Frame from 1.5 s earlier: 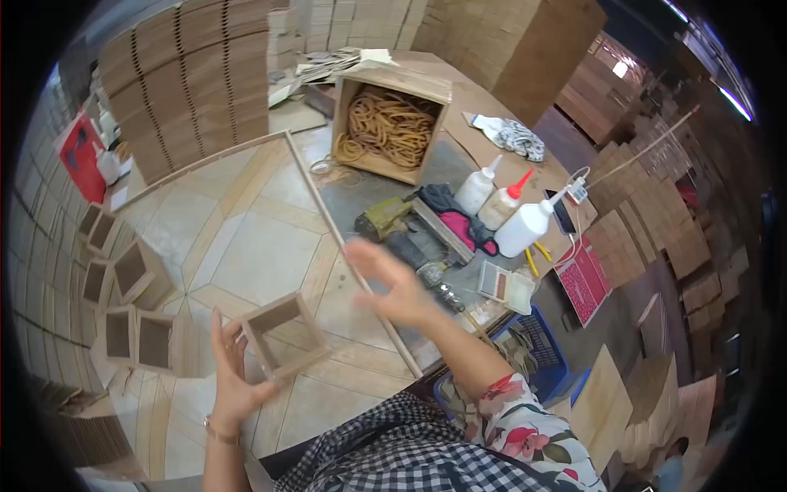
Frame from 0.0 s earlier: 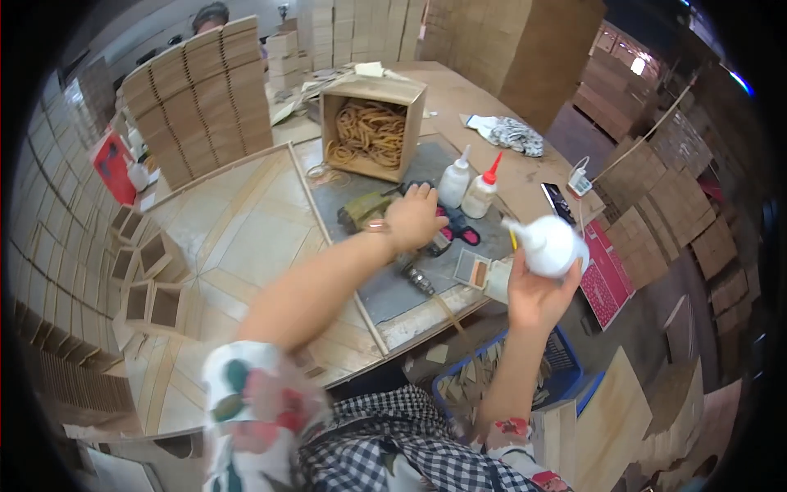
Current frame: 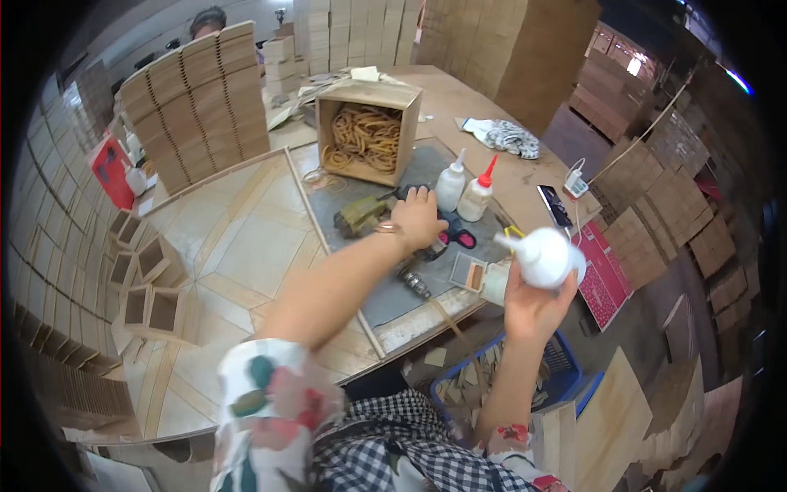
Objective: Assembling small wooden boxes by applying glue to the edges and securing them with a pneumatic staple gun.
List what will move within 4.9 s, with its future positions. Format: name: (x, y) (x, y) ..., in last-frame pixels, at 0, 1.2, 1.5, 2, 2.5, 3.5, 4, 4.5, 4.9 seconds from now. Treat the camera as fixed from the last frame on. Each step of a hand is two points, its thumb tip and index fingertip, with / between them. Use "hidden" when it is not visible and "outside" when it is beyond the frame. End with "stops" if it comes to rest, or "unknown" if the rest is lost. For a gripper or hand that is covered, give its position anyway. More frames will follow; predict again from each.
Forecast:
large white glue bottle: (545, 257) (437, 279) (394, 275) (402, 267) (377, 247) (313, 230) (281, 241) (288, 258) (304, 278)
left hand: (442, 225)/(429, 196) (254, 322)/(241, 323) (302, 413)/(251, 338) (310, 414)/(261, 337) (306, 410)/(266, 341) stops
right hand: (575, 273)/(555, 246) (465, 299)/(456, 252) (418, 293)/(415, 251) (416, 287)/(416, 250) (398, 263)/(394, 233) (341, 236)/(340, 213) (310, 241)/(314, 220) (318, 265)/(317, 240) (331, 291)/(326, 264)

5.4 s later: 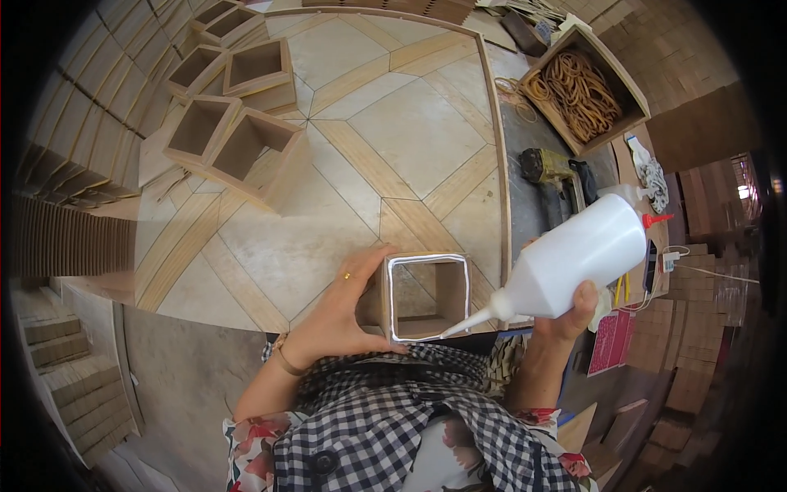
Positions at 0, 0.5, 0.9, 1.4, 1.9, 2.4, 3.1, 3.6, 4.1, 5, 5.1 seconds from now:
large white glue bottle: (574, 258) (598, 261) (585, 245) (576, 247) (573, 247) (567, 241) (562, 233) (556, 204) (562, 200) (543, 144) (541, 134)
small open wooden box: (423, 296) (424, 293) (450, 104) stops
small open wooden box: (259, 157) (259, 157) (259, 157) (346, 214) (346, 225) (346, 225) (346, 225) (350, 226) (366, 226) stops
left hand: (402, 356)/(394, 251) (400, 349)/(391, 244) (427, 178)/(408, 76) (341, 268)/(354, 252) (410, 116)/(402, 126) (418, 121)/(411, 127) (402, 120)/(395, 127) (349, 294)/(307, 186) (351, 286)/(333, 183) stops
right hand: (584, 284)/(571, 233) (619, 280)/(606, 236) (612, 268)/(597, 226) (604, 265)/(588, 228) (601, 264)/(584, 229) (592, 257)/(577, 224) (591, 249)/(572, 214) (567, 229)/(560, 185) (570, 235)/(557, 168) (552, 163)/(546, 130) (549, 148)/(544, 118)

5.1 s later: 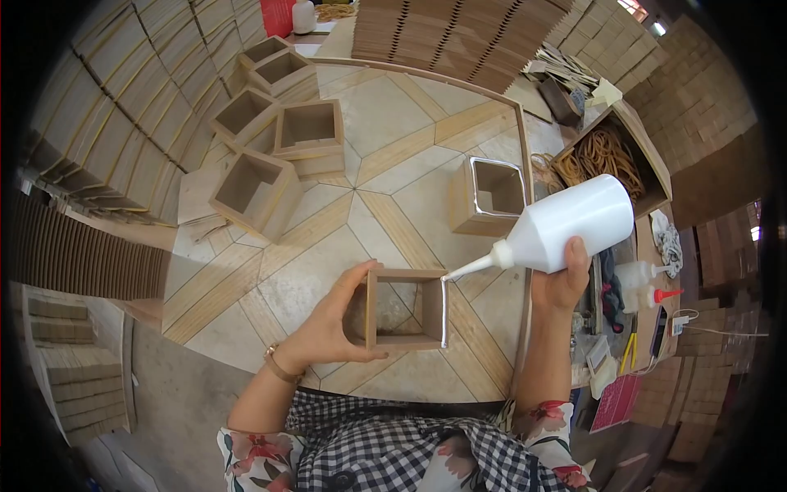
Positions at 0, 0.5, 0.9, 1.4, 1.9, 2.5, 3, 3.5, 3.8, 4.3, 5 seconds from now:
large white glue bottle: (568, 225) (543, 205) (516, 195) (510, 212) (513, 252) (573, 279) (591, 283) (587, 297) (584, 325) (573, 315) (567, 252)
small open wooden box: (402, 309) (403, 308) (405, 309) (407, 306) (407, 307) (405, 304) (456, 224) stops
small open wooden box: (310, 137) (310, 137) (310, 137) (310, 137) (310, 137) (310, 137) (310, 137) (386, 271) (403, 331) (396, 331) (394, 334)
left hand: (382, 357)/(376, 262) (387, 356)/(379, 263) (390, 357)/(380, 259) (390, 357)/(380, 259) (391, 355)/(382, 260) (388, 352)/(379, 259) (420, 267)/(409, 178) (383, 317)/(383, 315) (397, 380)/(391, 317) (391, 382)/(360, 286) (390, 384)/(364, 291)
right hand: (574, 241)/(573, 206) (548, 219)/(547, 185) (520, 207)/(521, 173) (516, 228)/(514, 186) (519, 281)/(511, 226) (579, 306)/(574, 260) (616, 296)/(606, 264) (612, 314)/(599, 279) (592, 359)/(593, 290) (575, 348)/(576, 281) (573, 272)/(575, 233)

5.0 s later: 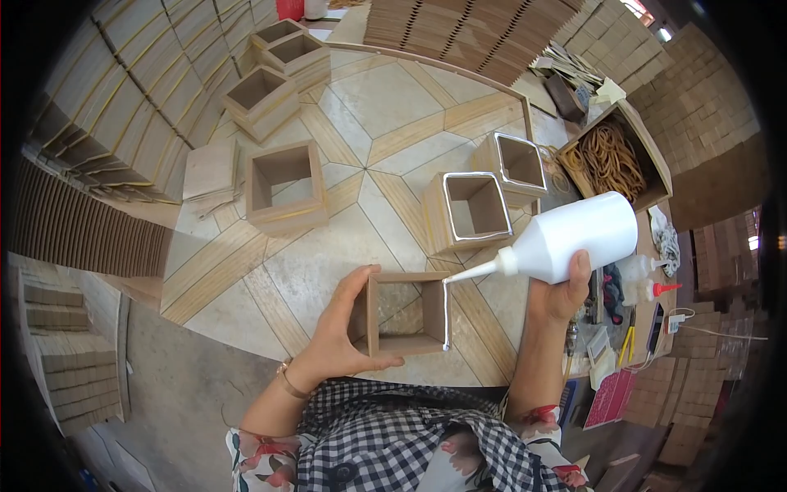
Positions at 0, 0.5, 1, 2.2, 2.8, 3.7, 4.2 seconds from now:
large white glue bottle: (573, 239) (544, 219) (517, 213) (568, 289) (608, 296) (594, 313) (583, 318)
small open wooden box: (403, 314) (404, 314) hidden (403, 312) (509, 272) (523, 255) (523, 255)
small open wooden box: (287, 187) (287, 187) (287, 187) (287, 187) (287, 187) (287, 187) (417, 333)
right hand: (579, 257)/(580, 220) (550, 233)/(552, 196) (524, 229)/(520, 187) (573, 320)/(567, 261) (627, 317)/(617, 275) (608, 345)/(602, 277) (588, 354)/(586, 278)

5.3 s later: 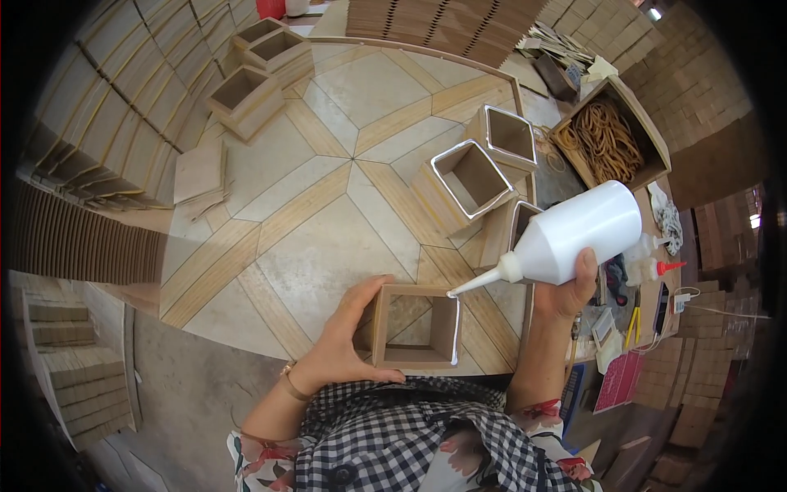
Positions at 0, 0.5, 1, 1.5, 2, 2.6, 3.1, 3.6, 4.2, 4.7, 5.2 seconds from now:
large white glue bottle: (574, 234) (551, 219) (532, 210) (524, 243) (538, 270) (601, 290) (593, 274) (600, 279) (590, 294) (584, 310) (585, 282)
small open wooden box: (413, 326) (414, 327) (413, 326) (413, 326) (415, 326) (397, 298) (423, 176) stops
small open wooden box: (280, 54) (280, 54) (280, 54) (280, 54) (280, 54) (280, 54) (280, 54) (298, 66) (380, 305) (403, 319) (403, 319)
small open wooden box: (246, 100) (246, 100) (246, 100) (246, 100) (246, 100) (246, 100) (246, 100) (235, 106) (243, 227) stops
right hand: (585, 254)/(581, 215) (560, 237)/(555, 195) (538, 227)/(532, 186) (534, 272)/(522, 215) (546, 302)/(532, 235) (616, 317)/(610, 258) (614, 291)/(598, 255) (617, 296)/(603, 257) (611, 317)/(596, 270) (586, 346)/(588, 269) (589, 313)/(585, 248)

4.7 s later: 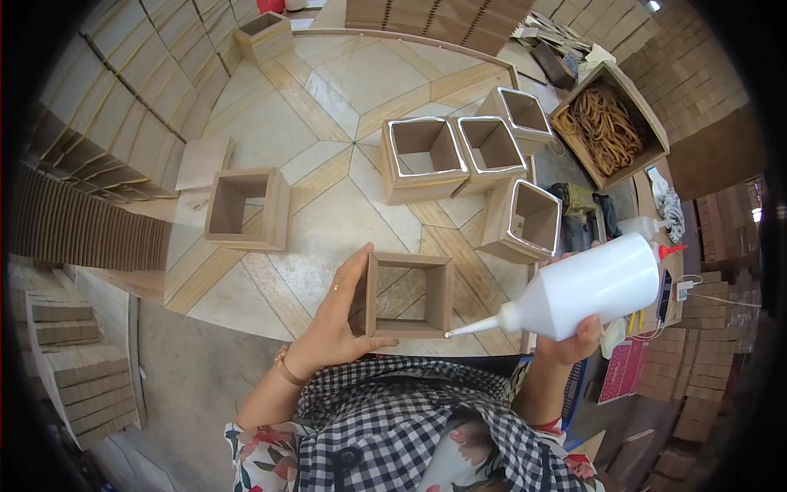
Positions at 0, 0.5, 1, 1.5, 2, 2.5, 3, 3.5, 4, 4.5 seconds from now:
large white glue bottle: (587, 287) (586, 258) (581, 221) (561, 201) (528, 184) (524, 182) (520, 204) (530, 240) (573, 260) (613, 266)
small open wooden box: (406, 295) (406, 296) (406, 298) (404, 296) (405, 297) (406, 297) (407, 296) (406, 297) (407, 295) (448, 217)
right hand: (590, 320)/(589, 247) (591, 288)/(586, 225) (588, 242)/(586, 205) (568, 218)/(566, 183) (537, 199)/(533, 162) (531, 197)/(527, 159) (529, 227)/(521, 180) (539, 275)/(524, 216) (578, 293)/(573, 237) (634, 280)/(624, 247)

